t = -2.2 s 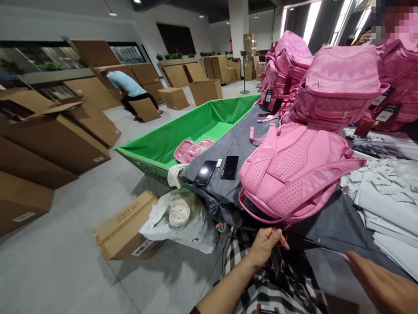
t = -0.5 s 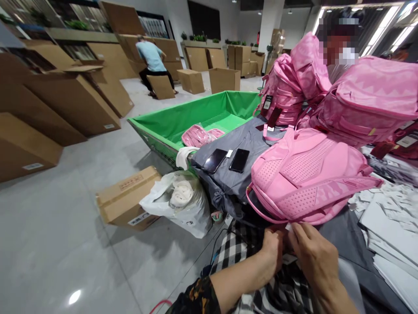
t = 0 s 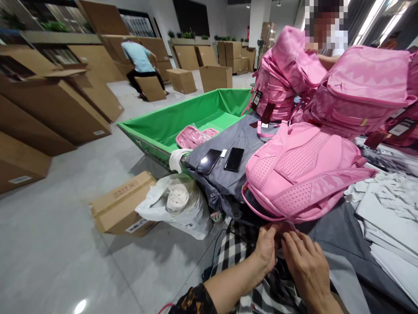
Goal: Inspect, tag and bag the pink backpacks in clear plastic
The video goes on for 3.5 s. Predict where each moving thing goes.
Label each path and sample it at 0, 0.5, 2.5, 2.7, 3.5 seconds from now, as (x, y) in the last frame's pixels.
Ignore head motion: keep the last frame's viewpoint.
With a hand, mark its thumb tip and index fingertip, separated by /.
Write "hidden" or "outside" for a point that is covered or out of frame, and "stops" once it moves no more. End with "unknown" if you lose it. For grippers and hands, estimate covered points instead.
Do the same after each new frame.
white tissue paper sheet: (340, 277) hidden (309, 273) (301, 266) (303, 271)
left hand: (285, 223)/(287, 226) (291, 226)/(287, 223) (293, 236)/(285, 232) (291, 235)/(284, 232) (308, 238)/(301, 233)
right hand: (287, 243)/(282, 233) (293, 228)/(292, 225) outside outside (302, 239)/(306, 249)

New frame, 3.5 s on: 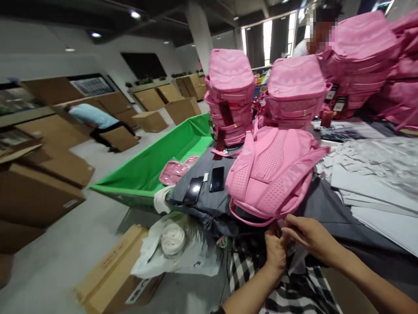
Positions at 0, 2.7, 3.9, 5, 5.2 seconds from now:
pink backpack: (273, 173) (286, 171) (291, 176) (295, 162) (299, 176)
right hand: (286, 227)/(293, 234) (242, 156)/(242, 161) unknown

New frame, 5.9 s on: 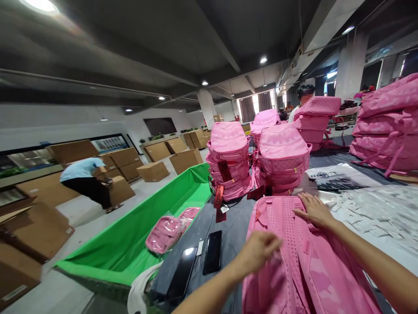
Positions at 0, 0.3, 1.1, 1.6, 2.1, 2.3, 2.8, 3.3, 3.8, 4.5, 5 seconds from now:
pink backpack: (300, 262) (289, 248) (308, 307) (298, 275) (301, 275) (300, 272) (298, 270) (301, 278) (295, 258) (295, 250) (296, 256)
left hand: (280, 239)/(273, 251) (264, 194)/(261, 198) (269, 234)/(270, 230) (295, 237)/(283, 221) (277, 223)/(276, 214) (302, 259)/(300, 258) (299, 260)/(299, 262) (301, 256)/(290, 229) (305, 273)/(294, 243) stops
right hand: (293, 209)/(295, 197) (293, 211)/(292, 200) (295, 231)/(295, 227) (283, 208)/(287, 208) (288, 239)/(282, 228) (287, 237)/(281, 226) (298, 304)/(295, 305) outside (267, 204)/(265, 207) (264, 211)/(259, 212) (265, 208)/(264, 210)

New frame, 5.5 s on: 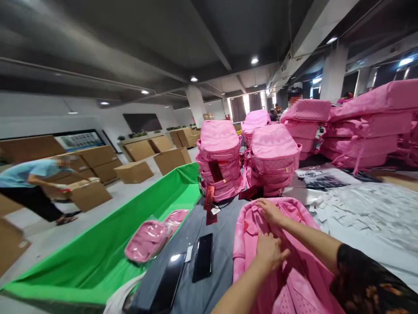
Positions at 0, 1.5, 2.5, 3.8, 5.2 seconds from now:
pink backpack: (281, 257) (292, 277) stops
clear plastic bag: hidden (306, 200) (307, 234) (280, 187) (277, 209)
left hand: (290, 250)/(282, 240) (292, 235)/(294, 234) (263, 253)/(270, 246) (244, 193)/(247, 192) (230, 243)/(230, 238)
right hand: (261, 211)/(255, 207) (296, 215)/(303, 226) (357, 236)/(351, 233) (316, 210)/(316, 214) (309, 216)/(307, 221)

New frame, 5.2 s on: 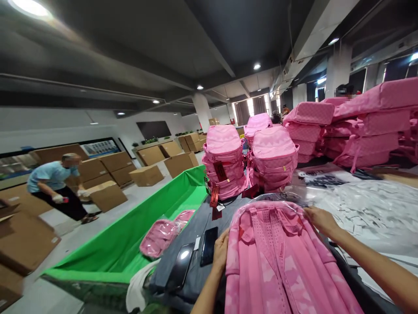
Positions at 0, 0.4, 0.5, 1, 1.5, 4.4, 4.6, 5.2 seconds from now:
pink backpack: (278, 262) (267, 246) (268, 250) (272, 244) (270, 248) (267, 234) stops
clear plastic bag: (274, 202) (260, 195) (261, 203) (264, 200) (261, 198) (275, 259) (275, 259) (274, 249)
left hand: (232, 231)/(233, 228) (220, 234)/(226, 232) (223, 237)/(229, 234) (226, 245)/(227, 234) (228, 241)/(231, 234) outside outside/(296, 293) (293, 273)/(287, 278)
right hand: (303, 208)/(302, 213) (294, 200)/(289, 202) (291, 206)/(286, 208) (280, 181)/(279, 187) (286, 201)/(285, 197) (356, 275)/(363, 290) outside (313, 313)/(307, 272)

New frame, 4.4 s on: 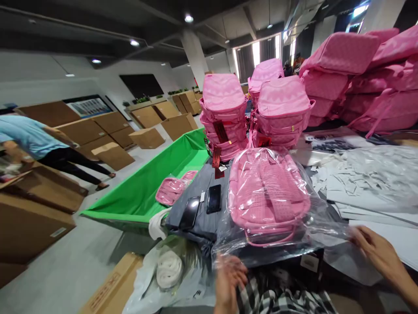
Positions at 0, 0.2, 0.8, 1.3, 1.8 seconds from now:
left hand: (230, 254)/(240, 261) (291, 261)/(291, 239) (290, 225)/(284, 228) (301, 270)/(299, 249) (309, 262)/(302, 263)
right hand: (350, 230)/(351, 240) (319, 265)/(316, 260) (303, 253)/(303, 225) (353, 299)/(342, 279) (344, 266)/(337, 257)

